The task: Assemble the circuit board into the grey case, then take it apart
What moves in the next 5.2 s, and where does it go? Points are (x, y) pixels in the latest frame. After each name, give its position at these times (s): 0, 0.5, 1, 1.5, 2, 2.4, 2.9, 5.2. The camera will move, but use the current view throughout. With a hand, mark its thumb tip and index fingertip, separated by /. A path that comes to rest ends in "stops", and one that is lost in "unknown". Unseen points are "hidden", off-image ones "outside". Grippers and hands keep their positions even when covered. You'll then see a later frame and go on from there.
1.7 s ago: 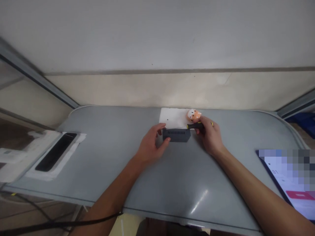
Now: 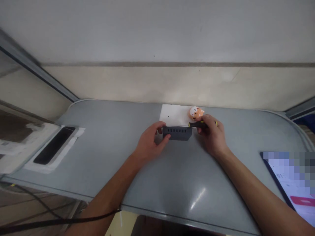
black and yellow screwdriver: (196, 125) (197, 120) (190, 121) (201, 117) (211, 117) stops
grey vented case base: (177, 134) (177, 133) (172, 129) (171, 128) (177, 129) (178, 129) (180, 130) (173, 132)
small black screw: (168, 117) (168, 117) (168, 117) (173, 119) (184, 120) hidden hidden hidden
left hand: (167, 135)/(165, 125) (167, 135)/(168, 129) (163, 131)/(162, 123) (161, 129)/(163, 120) (172, 133)/(179, 122) (180, 129)/(183, 120) (180, 129)/(184, 124) unknown
right hand: (202, 116)/(198, 122) (203, 113)/(198, 118) (191, 118)/(188, 119) (208, 109)/(203, 115) (220, 110)/(218, 113) (218, 111)/(215, 115) (219, 111)/(217, 115) (220, 111)/(220, 114)

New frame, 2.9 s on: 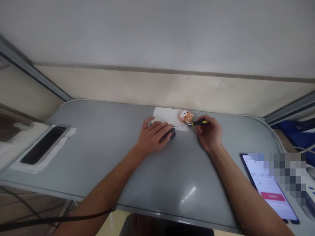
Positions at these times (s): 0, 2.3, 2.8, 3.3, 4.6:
black and yellow screwdriver: (197, 123) (199, 122) (202, 121) (199, 130) (194, 151)
grey vented case base: (169, 133) (163, 135) (163, 135) (163, 135) (166, 146)
right hand: (204, 116)/(203, 120) (206, 116)/(206, 119) (207, 115)/(207, 119) (200, 116)/(200, 124) (186, 143)/(191, 155)

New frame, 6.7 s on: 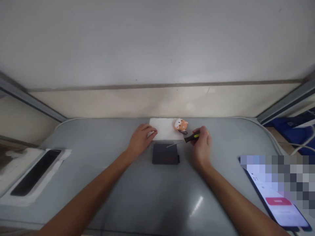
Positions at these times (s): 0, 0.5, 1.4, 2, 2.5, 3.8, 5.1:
black and yellow screwdriver: (190, 138) (193, 137) (189, 141) (194, 138) (192, 138) (188, 159) (174, 156)
grey vented case base: (165, 159) (165, 159) (159, 168) (159, 170) (159, 175) (160, 173) (167, 163)
grey case cover with red logo: (165, 153) (166, 153) (160, 161) (159, 162) (160, 170) (162, 167) (168, 159)
small black screw: hidden hidden (173, 144) (174, 144) (168, 145) (153, 134) (153, 134)
left hand: (157, 133)/(157, 133) (159, 148)/(158, 140) (155, 152)/(164, 148) (156, 152)/(162, 149) (169, 148)/(170, 146) (156, 177)/(168, 150) (170, 175)/(169, 147)
right hand: (203, 126)/(194, 134) (206, 126)/(197, 133) (197, 128)/(193, 138) (204, 127)/(198, 136) (205, 126)/(197, 134) (187, 142)/(191, 156) (180, 145)/(179, 152)

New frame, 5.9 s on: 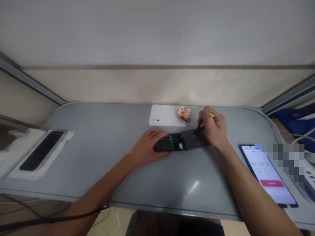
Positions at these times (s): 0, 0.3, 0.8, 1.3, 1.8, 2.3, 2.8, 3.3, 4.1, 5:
black and yellow screwdriver: (200, 128) (201, 131) (198, 125) (195, 121) (181, 128) (181, 129) (167, 119) (169, 118) (171, 115) (166, 121)
grey case cover with red logo: (194, 139) (202, 142) (206, 139) stops
left hand: (168, 155)/(170, 135) (168, 151)/(171, 138) (176, 145)/(174, 139) (171, 119)/(171, 121) (160, 132)/(161, 134) (162, 134)/(163, 137) (161, 134)/(163, 137) (160, 134)/(163, 136) (158, 135)/(160, 137) (161, 139)/(164, 140)
right hand: (202, 112)/(201, 123) (201, 113)/(202, 125) (209, 107)/(202, 120) (208, 106)/(199, 116) (186, 120)/(184, 126) (187, 120)/(185, 125) (170, 111)/(163, 111) (171, 104)/(169, 112) (179, 100)/(172, 107) (168, 107)/(167, 111)

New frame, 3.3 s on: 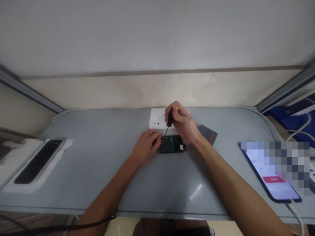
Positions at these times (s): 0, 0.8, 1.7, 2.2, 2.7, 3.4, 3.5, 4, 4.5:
right hand: (171, 106)/(169, 114) (178, 102)/(172, 109) (168, 109)/(168, 113) (175, 103)/(174, 110) (176, 102)/(175, 110) (182, 104)/(174, 117) (182, 104)/(175, 116) (180, 103)/(173, 116) (181, 104)/(175, 116)

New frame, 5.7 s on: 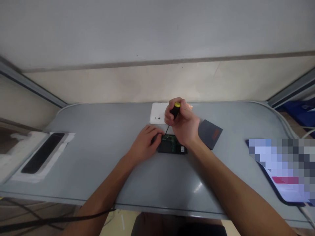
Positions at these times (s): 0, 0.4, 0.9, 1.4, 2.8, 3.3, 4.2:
black and yellow screwdriver: (174, 113) (177, 112) (197, 99) (205, 98) (194, 124) stops
grey vented case base: (171, 145) (172, 145) (170, 144) (170, 144) (170, 144) (166, 135) (163, 134)
grey case cover with red logo: (210, 134) (210, 134) (210, 134) (210, 134) (187, 133) stops
green circuit board: (174, 143) (174, 144) (173, 143) (173, 143) (180, 160) (178, 156) (178, 156)
left hand: (161, 134)/(165, 137) (161, 134)/(165, 137) (164, 127)/(164, 128) (172, 115)/(171, 116) (184, 171)/(191, 152) (166, 138)/(171, 133) (155, 131)/(156, 136)
right hand: (183, 94)/(174, 109) (186, 93)/(177, 107) (213, 81)/(197, 95) (221, 85)/(204, 95) (185, 129)/(188, 124) (187, 124)/(187, 125) (184, 126)/(185, 126)

